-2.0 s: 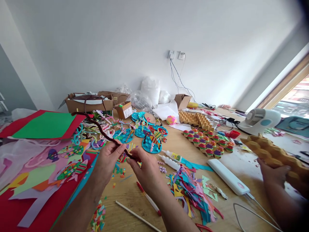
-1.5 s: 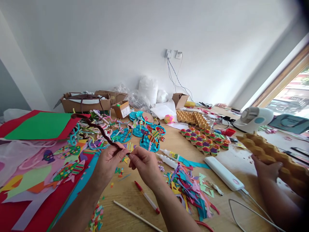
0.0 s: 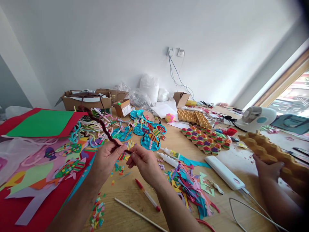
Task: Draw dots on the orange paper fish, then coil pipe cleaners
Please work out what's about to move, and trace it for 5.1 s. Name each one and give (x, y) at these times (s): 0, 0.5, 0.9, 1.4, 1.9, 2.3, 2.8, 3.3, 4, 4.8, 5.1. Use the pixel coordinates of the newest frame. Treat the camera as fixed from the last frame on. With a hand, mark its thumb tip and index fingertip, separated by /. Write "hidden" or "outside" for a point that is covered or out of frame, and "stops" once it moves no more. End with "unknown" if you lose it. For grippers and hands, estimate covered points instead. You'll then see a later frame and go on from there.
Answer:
dark brown pipe cleaner: (105, 130) (105, 131) (107, 132) (107, 133) (116, 133) (116, 134) (115, 134) (113, 134) (116, 139) (117, 141) (119, 140)
left hand: (125, 145)/(122, 149) (124, 144)/(121, 148) (128, 145)/(126, 150) (126, 143)/(124, 148) (129, 145)/(128, 149) (129, 145)/(127, 149) (127, 144)/(127, 147) (125, 143)/(124, 146) (127, 145)/(125, 145) (125, 143)/(124, 147) (125, 142)/(126, 144)
right hand: (132, 155)/(128, 157) (129, 156)/(129, 154) (130, 156)/(129, 164) (130, 157)/(130, 166) (129, 156)/(126, 157) (131, 155)/(128, 159) (132, 156)/(130, 161) (131, 158)/(129, 162) (133, 155)/(130, 159) (133, 157)/(130, 163) (133, 156)/(130, 162)

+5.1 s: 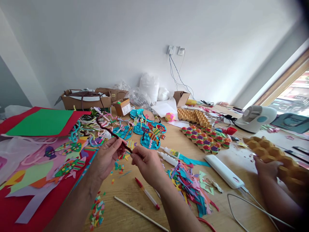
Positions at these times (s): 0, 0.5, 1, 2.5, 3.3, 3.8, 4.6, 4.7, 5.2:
dark brown pipe cleaner: (119, 139) (121, 141) (122, 142) (126, 144) (128, 149) stops
left hand: (125, 141)/(126, 143) (131, 148)/(129, 149) (128, 145)/(127, 146) (129, 144)/(127, 147) (127, 144)/(125, 144) (124, 140)/(122, 142) (127, 142)/(125, 142) stops
right hand: (133, 155)/(130, 161) (132, 156)/(130, 162) (129, 157)/(131, 163) (130, 156)/(129, 153) (133, 156)/(132, 163) (133, 156)/(130, 161) (132, 154)/(133, 158) (132, 155)/(133, 158) (131, 155)/(130, 153)

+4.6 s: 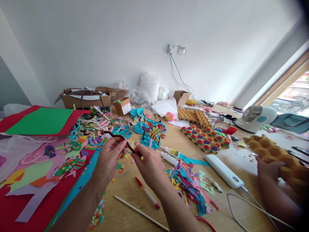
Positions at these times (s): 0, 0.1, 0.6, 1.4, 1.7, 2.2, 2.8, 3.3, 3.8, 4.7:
dark brown pipe cleaner: (129, 147) (130, 148) (130, 148) (130, 150) (131, 151) (132, 151) (139, 170) (140, 173) (140, 172) (132, 149)

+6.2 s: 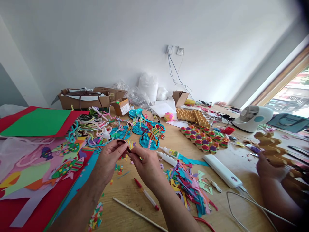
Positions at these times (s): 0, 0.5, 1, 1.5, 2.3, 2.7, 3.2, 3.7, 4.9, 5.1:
dark brown pipe cleaner: (129, 151) (130, 153) (142, 171) (147, 171) (128, 153) (129, 151) (130, 151) (128, 151) (130, 153) (130, 152)
left hand: (128, 144)/(128, 146) (127, 145)/(125, 148) (128, 145)/(127, 147) (127, 145)/(124, 150) (125, 144)/(124, 144) (125, 145)/(122, 148) (122, 142)/(122, 146) (123, 142)/(120, 146) (126, 146)/(125, 152) (125, 144)/(126, 150)
right hand: (130, 154)/(128, 160) (132, 155)/(133, 164) (129, 157)/(134, 166) (131, 157)/(133, 165) (130, 157)/(128, 159) (132, 154)/(130, 158) (133, 155)/(131, 159) (132, 155)/(131, 161) (134, 156)/(133, 162) (135, 155)/(133, 161)

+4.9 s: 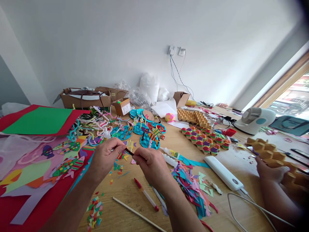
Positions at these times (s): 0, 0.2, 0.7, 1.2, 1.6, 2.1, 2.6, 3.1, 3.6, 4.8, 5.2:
dark brown pipe cleaner: (130, 153) (131, 152) (130, 153) (132, 150) (131, 153) (148, 170) (149, 179) (148, 179) (127, 151) stops
left hand: (127, 145)/(126, 151) (126, 143)/(127, 149) (127, 144)/(125, 151) (123, 140)/(128, 144) (125, 146)/(126, 146) (127, 144)/(129, 144) (127, 146)/(128, 152) (126, 143)/(127, 150) (121, 139)/(121, 144) (130, 145)/(128, 148) (127, 142)/(126, 144)

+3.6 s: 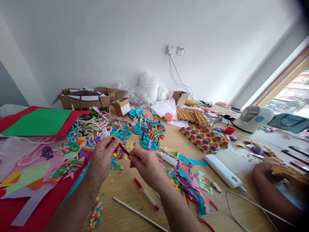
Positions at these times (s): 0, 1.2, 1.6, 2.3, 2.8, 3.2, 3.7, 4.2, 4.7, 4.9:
dark brown pipe cleaner: (126, 151) (128, 152) (128, 151) (126, 151) (125, 151) (120, 152) (115, 146) (107, 143) (104, 144) (100, 145)
left hand: (120, 140)/(121, 144) (129, 145)/(128, 148) (126, 142)/(125, 144) (116, 138)/(115, 140) (112, 136)/(112, 137) (102, 131)/(99, 133) (88, 126)/(85, 130) (80, 125)/(79, 129) (77, 124)/(76, 129) (75, 123)/(75, 129)
right hand: (131, 157)/(129, 165) (130, 157)/(131, 165) (131, 157)/(130, 164) (132, 156)/(131, 162) (129, 158)/(130, 160) (128, 159)/(130, 164) (132, 157)/(133, 161) (132, 154)/(135, 158) (130, 158)/(129, 158) (129, 161)/(129, 165)

